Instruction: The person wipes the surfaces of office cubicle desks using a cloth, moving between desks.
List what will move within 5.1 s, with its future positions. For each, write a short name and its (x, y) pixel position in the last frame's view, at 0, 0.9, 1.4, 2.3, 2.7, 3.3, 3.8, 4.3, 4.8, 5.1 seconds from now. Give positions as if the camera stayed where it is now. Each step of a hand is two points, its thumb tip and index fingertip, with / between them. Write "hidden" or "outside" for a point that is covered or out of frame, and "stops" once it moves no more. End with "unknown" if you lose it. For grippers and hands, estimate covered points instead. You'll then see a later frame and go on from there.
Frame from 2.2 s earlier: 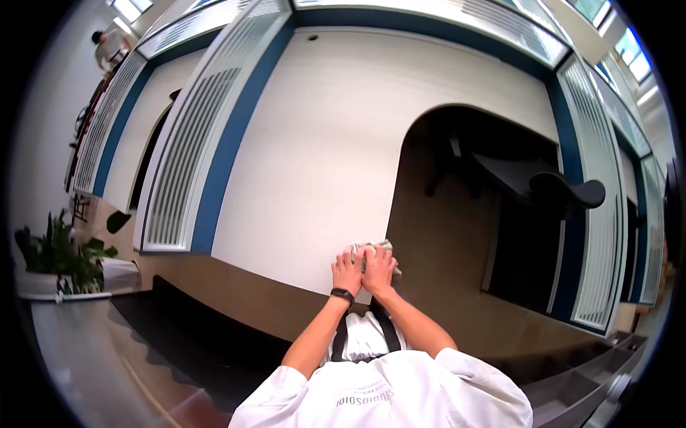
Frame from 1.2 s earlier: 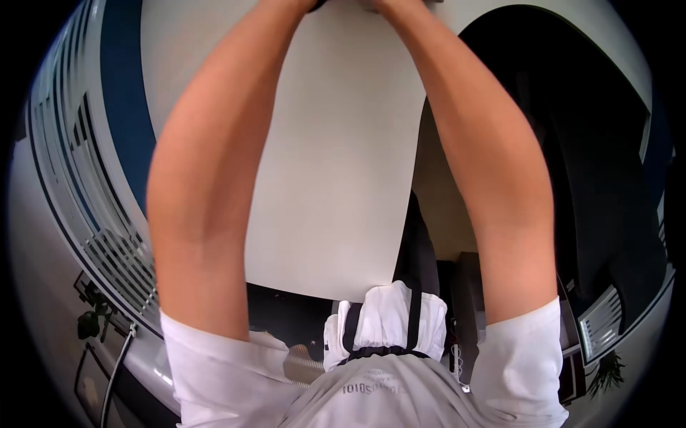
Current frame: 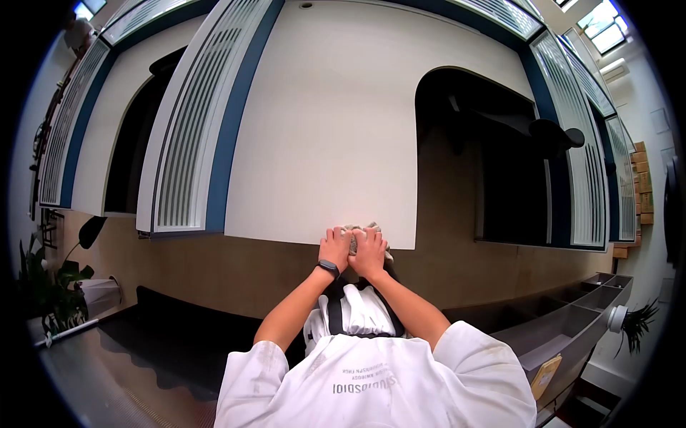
crumpled grey-beige cleaning cloth: (361, 238) (370, 97) (368, 64) (347, 220) (332, 235) (339, 219) (349, 103) (357, 53) (327, 118) (309, 183)
left hand: (347, 250)/(348, 235) (357, 97)/(355, 84) (358, 55)/(355, 41) (332, 232)/(331, 211) (313, 250)/(319, 228) (326, 229)/(332, 201) (340, 107)/(345, 88) (348, 56)/(349, 41) (311, 125)/(317, 102) (297, 196)/(296, 169)
right hand: (351, 253)/(356, 233) (362, 94)/(364, 83) (361, 48)/(365, 43) (335, 234)/(339, 210) (329, 263)/(333, 226) (331, 228)/(336, 205) (341, 109)/(347, 92) (351, 45)/(357, 40) (318, 125)/(320, 110) (302, 198)/(301, 172)

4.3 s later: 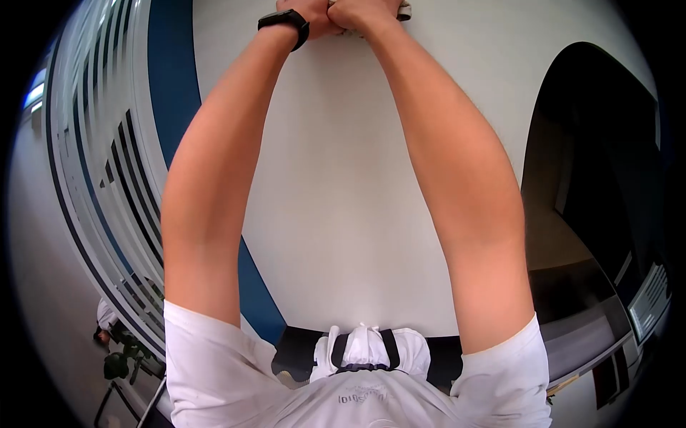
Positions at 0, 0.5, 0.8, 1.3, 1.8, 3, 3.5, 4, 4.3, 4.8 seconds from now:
crumpled grey-beige cleaning cloth: (362, 13) (345, 191) (345, 286) (329, 334) (323, 314) (216, 48) (271, 247) (296, 317) (308, 322) (400, 313)
left hand: (343, 24)/outside (323, 213)/(315, 179) (335, 290)/(324, 280) (323, 351)/(316, 345) (250, 406)/(242, 410) (276, 411)/(254, 401) (242, 397)/(215, 383) (235, 396)/(224, 399) (230, 391)/(226, 397) (227, 383)/(205, 388)
right hand: (337, 4)/outside (334, 198)/(328, 171) (341, 297)/(332, 280) (334, 325)/(328, 316) (327, 321)/(327, 307) (211, 44)/(209, 23) (279, 261)/(258, 239) (307, 326)/(296, 315) (316, 331)/(311, 319) (395, 322)/(412, 307)

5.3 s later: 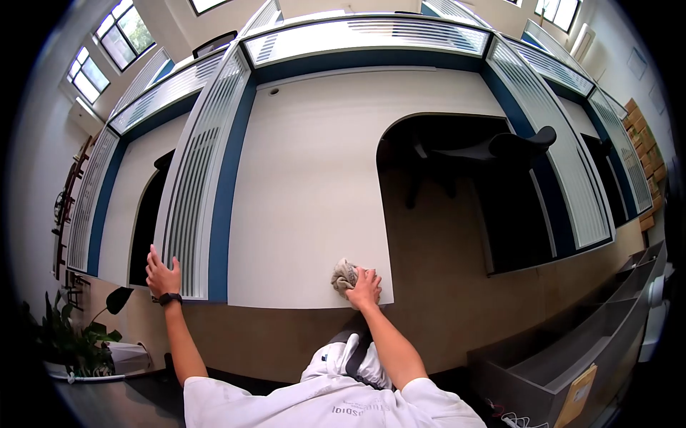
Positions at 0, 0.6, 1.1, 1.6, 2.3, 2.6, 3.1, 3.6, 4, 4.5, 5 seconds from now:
crumpled grey-beige cleaning cloth: (349, 278) (351, 273) (361, 200) (368, 130) (315, 133) (262, 141) (253, 122) (273, 101) (340, 127) (377, 148) (381, 143)
left hand: (170, 260)/(150, 244) (284, 246)/(271, 230) (373, 230)/(368, 226) (333, 175)/(328, 173) (311, 158)/(307, 157) (312, 159)/(309, 158) (314, 164)/(311, 162) (312, 162)/(308, 161) (318, 154)/(308, 151) (377, 158)/(373, 143) (378, 154)/(369, 141)
right hand: (349, 291)/(359, 270) (360, 283)/(351, 260) (368, 207)/(362, 189) (375, 131)/(368, 121) (325, 133)/(307, 133) (269, 140)/(256, 138) (260, 121)/(249, 116) (280, 101)/(271, 96) (350, 131)/(337, 122) (388, 156)/(376, 144) (385, 153)/(372, 141)

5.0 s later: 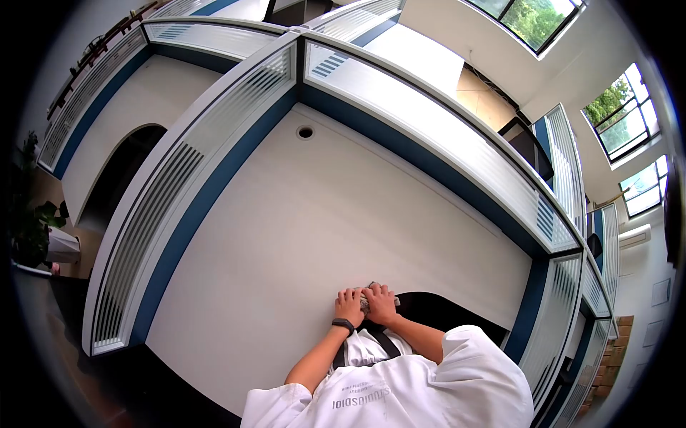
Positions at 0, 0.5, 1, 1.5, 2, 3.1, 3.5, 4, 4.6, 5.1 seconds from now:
crumpled grey-beige cleaning cloth: (372, 300) (364, 202) (337, 150) (358, 192) (358, 287) (358, 280) (371, 222) (381, 242) (393, 266) (401, 280)
left hand: (359, 309)/(362, 290) (350, 214)/(352, 194) (322, 152)/(328, 138) (347, 215)/(347, 189) (351, 308)/(349, 287) (367, 293)/(368, 268) (379, 236)/(381, 213) unknown
right hand: (367, 312)/(364, 291) (357, 217)/(353, 196) (329, 156)/(334, 140) (353, 207)/(351, 184) (356, 295)/(357, 273) (493, 419)/(504, 418) (492, 423)/(505, 421) stops

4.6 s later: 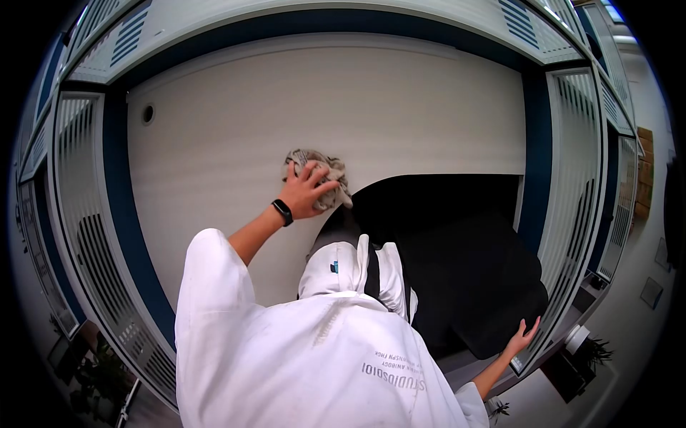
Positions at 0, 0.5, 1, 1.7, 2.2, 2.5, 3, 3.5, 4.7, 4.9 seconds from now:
crumpled grey-beige cleaning cloth: (317, 178) (337, 188) (365, 102) (381, 61) (400, 149) (405, 159) (420, 71) (429, 93) (517, 167) (499, 161)
left hand: (321, 210)/(336, 184) (342, 211)/(359, 189) (376, 125)/(386, 97) (396, 79)/(395, 52) (401, 175)/(416, 153) (405, 183)/(423, 162) (431, 90)/(432, 65) (432, 116)/(441, 93) (511, 182)/(523, 173) (489, 175)/(505, 170)

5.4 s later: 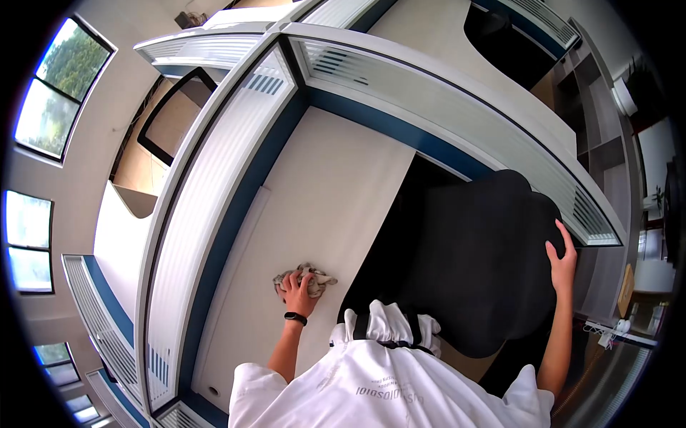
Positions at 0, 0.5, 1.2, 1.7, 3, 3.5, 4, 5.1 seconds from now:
crumpled grey-beige cleaning cloth: (303, 281) (366, 172) (315, 127) (323, 186) (365, 382) (429, 414) (434, 421) outside
left hand: (321, 292)/(311, 276) (378, 188)/(379, 168) (323, 140)/(319, 122) (339, 200)/(331, 184) (381, 375)/(364, 378) (437, 402)/(424, 414) (472, 406)/(463, 415) (499, 397)/(499, 394)
right hand: (550, 243)/(557, 222) (550, 246)/(558, 225) (549, 247)/(559, 227) (550, 243)/(558, 221) (539, 255)/(531, 240) (465, 331)/(458, 326) (448, 409)/outside outside

